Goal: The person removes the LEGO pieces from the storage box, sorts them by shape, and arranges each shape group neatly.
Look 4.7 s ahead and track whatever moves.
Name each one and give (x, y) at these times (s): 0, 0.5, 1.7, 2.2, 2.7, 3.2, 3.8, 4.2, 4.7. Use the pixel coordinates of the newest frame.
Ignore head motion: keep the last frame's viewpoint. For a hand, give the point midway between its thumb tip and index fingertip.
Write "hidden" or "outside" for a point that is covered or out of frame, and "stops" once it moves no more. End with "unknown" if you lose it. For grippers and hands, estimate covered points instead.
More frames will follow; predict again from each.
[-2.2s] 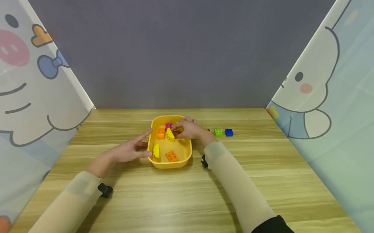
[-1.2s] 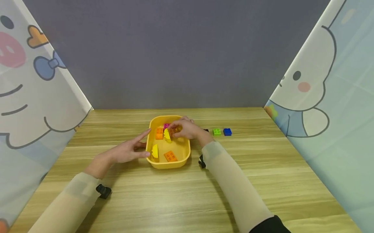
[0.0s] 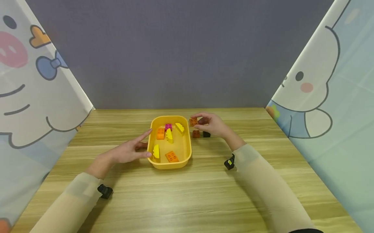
brown square LEGO brick: (193, 121) (218, 122) (240, 129) (241, 132) stops
right hand: (192, 123) (219, 122) (243, 128) (244, 132) (244, 133) (244, 132) (246, 124) (229, 118) (190, 121)

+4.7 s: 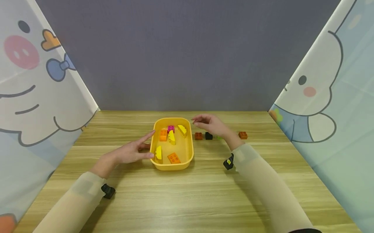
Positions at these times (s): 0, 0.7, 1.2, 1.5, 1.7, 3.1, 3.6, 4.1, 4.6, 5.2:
pink square LEGO brick: (171, 129) (171, 129) (170, 129) (170, 134) (171, 135) (170, 135) (170, 132) (172, 128) (192, 123) (219, 123)
right hand: (193, 122) (169, 126) (171, 130) (170, 133) (169, 133) (168, 136) (167, 135) (169, 129) (189, 124) (219, 123)

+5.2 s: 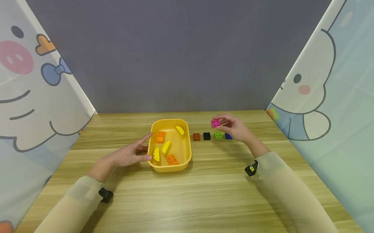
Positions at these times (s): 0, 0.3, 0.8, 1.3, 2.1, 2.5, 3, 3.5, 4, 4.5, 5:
pink square LEGO brick: (216, 123) (232, 122) (248, 127) (254, 132) stops
right hand: (216, 124) (233, 123) (250, 127) (257, 132) (256, 133) (256, 134) (257, 132) (248, 119) (203, 126) (170, 137) (161, 146)

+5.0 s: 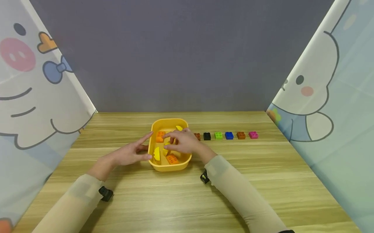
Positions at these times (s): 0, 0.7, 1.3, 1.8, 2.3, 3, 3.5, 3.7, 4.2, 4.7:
yellow curved LEGO brick: (167, 149) (167, 147) (167, 141) (174, 132) (197, 130) (200, 148) (199, 149) stops
right hand: (161, 145) (163, 150) (165, 143) (174, 135) (197, 131) (200, 148) stops

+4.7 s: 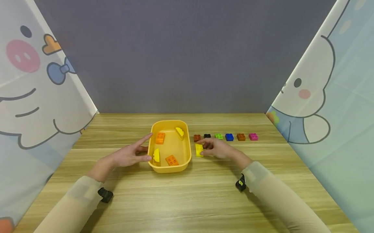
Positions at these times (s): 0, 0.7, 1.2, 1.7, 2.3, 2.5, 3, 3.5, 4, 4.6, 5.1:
yellow curved LEGO brick: (157, 155) (157, 155) (157, 155) (157, 155) (156, 158) (156, 158) (159, 156) (159, 153) (159, 147) (176, 132) (208, 133)
right hand: (198, 150) (199, 146) (184, 140) (157, 145) (152, 157) (151, 159) (154, 159) (156, 156) (158, 150) (174, 134) (208, 135)

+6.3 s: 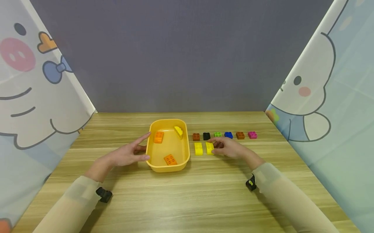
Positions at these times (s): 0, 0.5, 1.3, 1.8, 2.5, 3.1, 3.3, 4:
orange rectangular LEGO brick: (170, 160) (170, 160) (170, 160) (170, 160) (170, 160) (166, 159) (166, 159) (165, 153)
right hand: (210, 148) (210, 148) (202, 138) (169, 144) (164, 159) (162, 162) (162, 162) (162, 156)

